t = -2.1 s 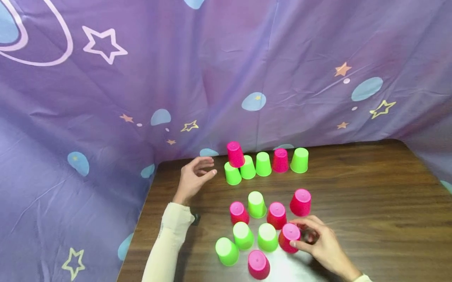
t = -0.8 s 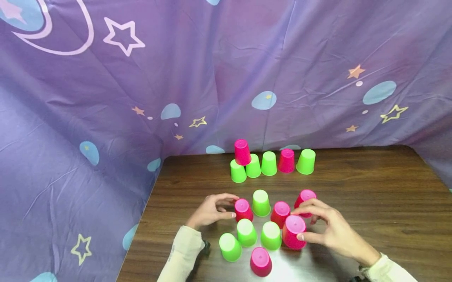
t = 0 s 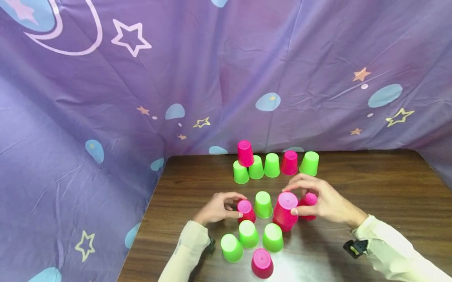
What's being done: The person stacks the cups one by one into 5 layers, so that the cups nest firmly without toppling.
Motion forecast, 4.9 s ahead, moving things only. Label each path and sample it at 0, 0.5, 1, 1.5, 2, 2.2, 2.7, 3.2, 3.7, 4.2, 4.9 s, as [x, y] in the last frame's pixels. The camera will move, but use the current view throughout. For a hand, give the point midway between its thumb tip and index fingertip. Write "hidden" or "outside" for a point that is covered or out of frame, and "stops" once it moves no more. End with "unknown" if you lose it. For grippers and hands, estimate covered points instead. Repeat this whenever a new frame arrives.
pink plastic cup: [286, 209] [279, 190] [271, 167] [266, 150] [263, 151] [264, 150] [265, 150] [265, 150] [272, 155] stops
pink plastic cup: [246, 211] [244, 212] [238, 211] [237, 209] [237, 208] [237, 209] [238, 206] [239, 202] [246, 190] [265, 176] [286, 151]
pink plastic cup: [309, 205] [309, 205] [309, 205] [309, 205] [309, 205] [309, 205] [309, 205] [309, 205] [309, 205] [309, 205] [320, 208]
left hand: [250, 205] [249, 206] [243, 202] [241, 201] [241, 200] [240, 201] [242, 199] [243, 195] [250, 184] [269, 168] [292, 143]
right hand: [291, 201] [283, 182] [275, 159] [271, 143] [267, 143] [267, 142] [269, 143] [272, 140] [286, 145] [302, 167] [315, 199]

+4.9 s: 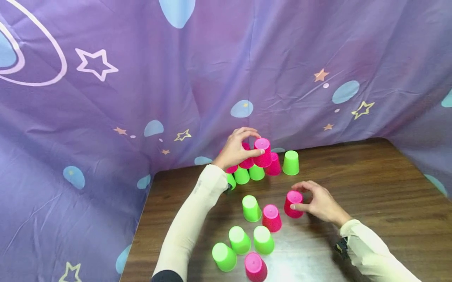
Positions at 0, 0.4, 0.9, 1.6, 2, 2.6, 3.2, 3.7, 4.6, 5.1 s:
pink plastic cup: [294, 204] [294, 204] [294, 206] [293, 206] [294, 207] [293, 207] [291, 204] [287, 182] [282, 148] [280, 147]
left hand: [267, 145] [270, 142] [270, 143] [267, 143] [266, 141] [250, 156] [252, 192] [256, 202] stops
right hand: [296, 196] [296, 197] [296, 200] [295, 199] [297, 200] [297, 199] [294, 196] [292, 174] [286, 140] [284, 139]

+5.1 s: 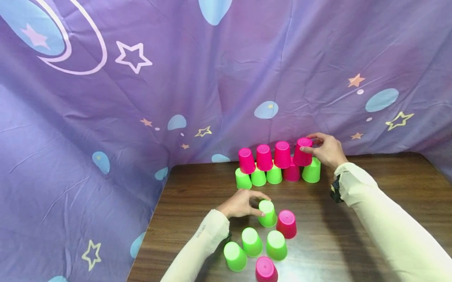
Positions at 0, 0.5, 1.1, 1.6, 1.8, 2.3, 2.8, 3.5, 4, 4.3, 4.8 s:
green plastic cup: [267, 213] [267, 213] [261, 204] [251, 187] [248, 182] [246, 166] [249, 151] [254, 140] stops
left hand: [273, 207] [272, 207] [265, 197] [255, 181] [253, 175] [252, 159] [255, 144] [261, 134] [260, 134] [259, 134] [243, 145]
right hand: [307, 143] [307, 145] [312, 146] [327, 151] [324, 162] [302, 197] [291, 214] stops

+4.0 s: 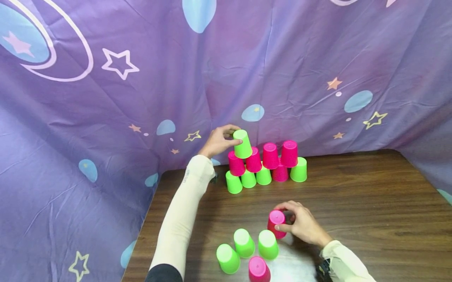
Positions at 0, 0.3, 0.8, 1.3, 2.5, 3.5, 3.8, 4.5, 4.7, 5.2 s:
pink plastic cup: [277, 224] [277, 224] [277, 223] [274, 211] [268, 155] [261, 140] [261, 139] [260, 139] [259, 139] [264, 141]
green plastic cup: [244, 243] [244, 243] [244, 243] [244, 243] [243, 241] [242, 239] [241, 238] [240, 234] [239, 232] [235, 214]
left hand: [248, 136] [247, 136] [232, 148] [239, 193] [248, 235] [246, 230] [244, 229] [243, 226] [242, 223] [238, 206]
right hand: [279, 217] [279, 217] [279, 215] [277, 203] [272, 147] [265, 131] [265, 130] [264, 130] [268, 128] [282, 139]

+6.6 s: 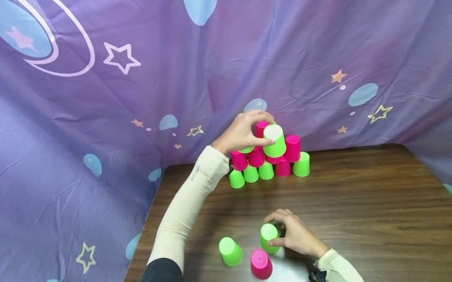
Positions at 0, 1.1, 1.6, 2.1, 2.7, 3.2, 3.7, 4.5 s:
green plastic cup: [274, 141] [286, 129] [287, 130] [286, 131] stops
left hand: [279, 134] [293, 122] [294, 123] [293, 124] [292, 123] [289, 123] [278, 117] [225, 157]

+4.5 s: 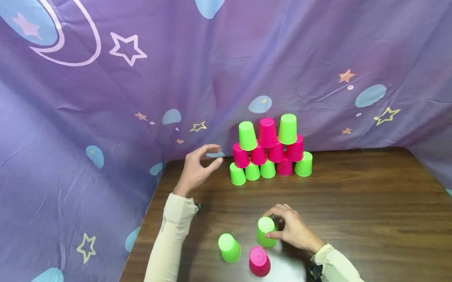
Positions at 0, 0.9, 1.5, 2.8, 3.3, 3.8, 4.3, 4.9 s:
green plastic cup: [267, 232] [263, 188] [261, 156] [255, 113] stops
green plastic cup: [229, 248] [229, 247] [229, 248] [229, 249] [229, 249] [229, 250] [230, 246] [229, 225]
left hand: [228, 154] [234, 234] [234, 239] [233, 241] [233, 242] [234, 242] [234, 237] [234, 217]
right hand: [268, 225] [268, 181] [266, 150] [259, 105] [257, 103] [257, 102] [269, 98] [279, 121]

